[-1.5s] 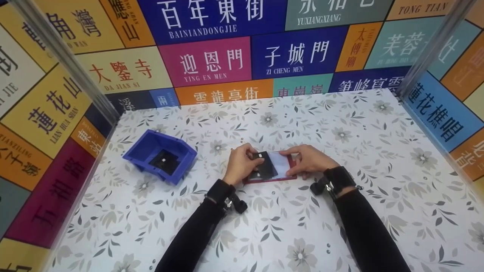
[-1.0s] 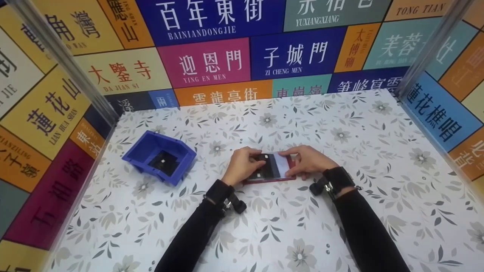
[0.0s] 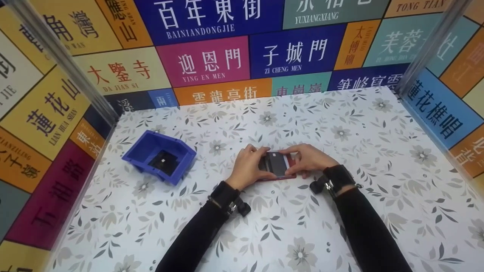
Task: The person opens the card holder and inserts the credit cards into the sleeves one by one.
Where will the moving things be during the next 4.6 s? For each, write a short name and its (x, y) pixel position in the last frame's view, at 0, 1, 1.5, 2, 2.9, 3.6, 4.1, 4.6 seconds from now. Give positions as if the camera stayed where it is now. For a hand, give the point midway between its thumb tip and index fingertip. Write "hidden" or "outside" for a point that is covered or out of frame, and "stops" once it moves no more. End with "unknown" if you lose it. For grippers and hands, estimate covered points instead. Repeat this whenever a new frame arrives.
black credit card: (276, 164) (278, 164) (274, 166) (278, 164) (257, 164) hidden hidden hidden
left hand: (277, 159) (274, 162) (270, 161) (269, 161) (259, 160) (262, 162) (260, 161) (168, 139)
right hand: (287, 160) (287, 159) (287, 157) (287, 156) (276, 153) (275, 165) (291, 160) (291, 160)

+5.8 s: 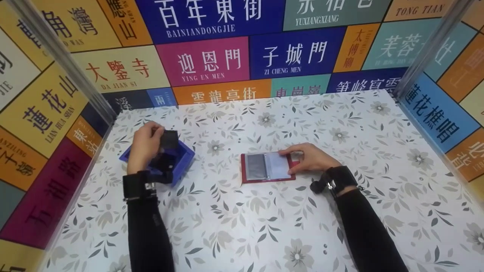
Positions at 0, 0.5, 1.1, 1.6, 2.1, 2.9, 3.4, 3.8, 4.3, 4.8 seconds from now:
black credit card: (168, 139) (182, 131) (215, 139) (255, 154) (259, 155) (277, 146) (276, 148) (274, 156) (269, 164) (261, 166)
left hand: (170, 128) (187, 124) (217, 130) (256, 147) (262, 150) (264, 157) (261, 163) stops
right hand: (288, 162) (289, 161) (289, 161) (289, 161) (278, 140) (287, 135) (283, 137) (281, 145) (273, 155) (269, 153)

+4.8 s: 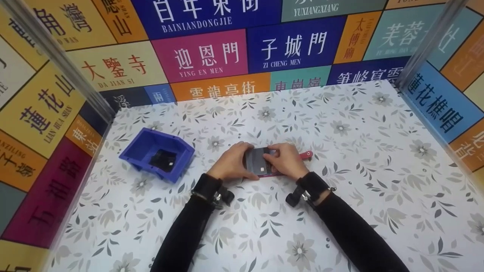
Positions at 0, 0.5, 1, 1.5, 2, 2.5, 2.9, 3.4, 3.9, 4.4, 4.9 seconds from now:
black credit card: (163, 159) (163, 159) (163, 159) (163, 159) (163, 159) (163, 159) (163, 155) (163, 149) (186, 118) (257, 149) (264, 156)
left hand: (261, 159) (261, 159) (261, 160) (261, 159) (260, 158) (175, 140) (173, 151) (165, 136) (186, 116) (258, 139) (266, 147)
right hand: (270, 148) (264, 152) (263, 154) (276, 155) (290, 154) stops

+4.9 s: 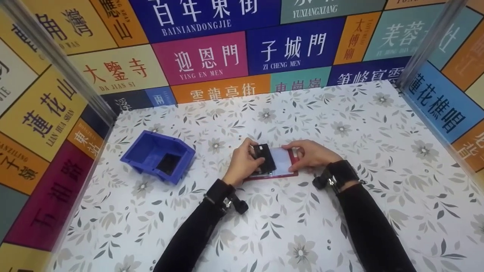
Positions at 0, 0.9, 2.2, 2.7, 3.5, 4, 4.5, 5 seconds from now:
black credit card: (264, 158) (278, 161) (277, 162) (281, 160) hidden hidden hidden hidden
left hand: (266, 149) (278, 155) (267, 158) (266, 158) (265, 156) (263, 158) (170, 140) (176, 157)
right hand: (290, 155) (290, 155) (287, 149) (286, 142) (271, 155) (285, 155) stops

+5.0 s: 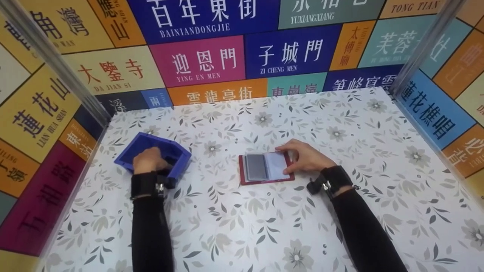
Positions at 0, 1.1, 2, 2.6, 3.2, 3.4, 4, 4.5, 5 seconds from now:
black credit card: hidden (166, 135) (225, 139) (249, 150) (258, 158) (267, 152) (278, 147) (272, 161) (262, 165)
left hand: (171, 160) (174, 125) (230, 132) (256, 141) (267, 149) (265, 153) (259, 164) stops
right hand: (285, 158) (284, 158) (284, 158) (283, 156) (266, 141) (275, 135) (283, 136) (276, 152) (269, 155)

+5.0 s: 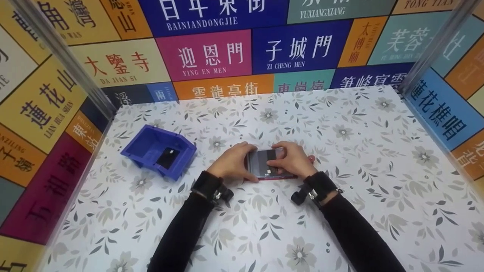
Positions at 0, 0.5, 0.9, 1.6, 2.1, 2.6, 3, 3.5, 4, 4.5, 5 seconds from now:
black credit card: (267, 162) (260, 162) stops
black credit card: (168, 157) (168, 157) (168, 157) (168, 157) (168, 157) (168, 157) hidden hidden hidden hidden (182, 123)
right hand: (274, 152) (272, 151) (270, 152) (278, 157) (291, 159) stops

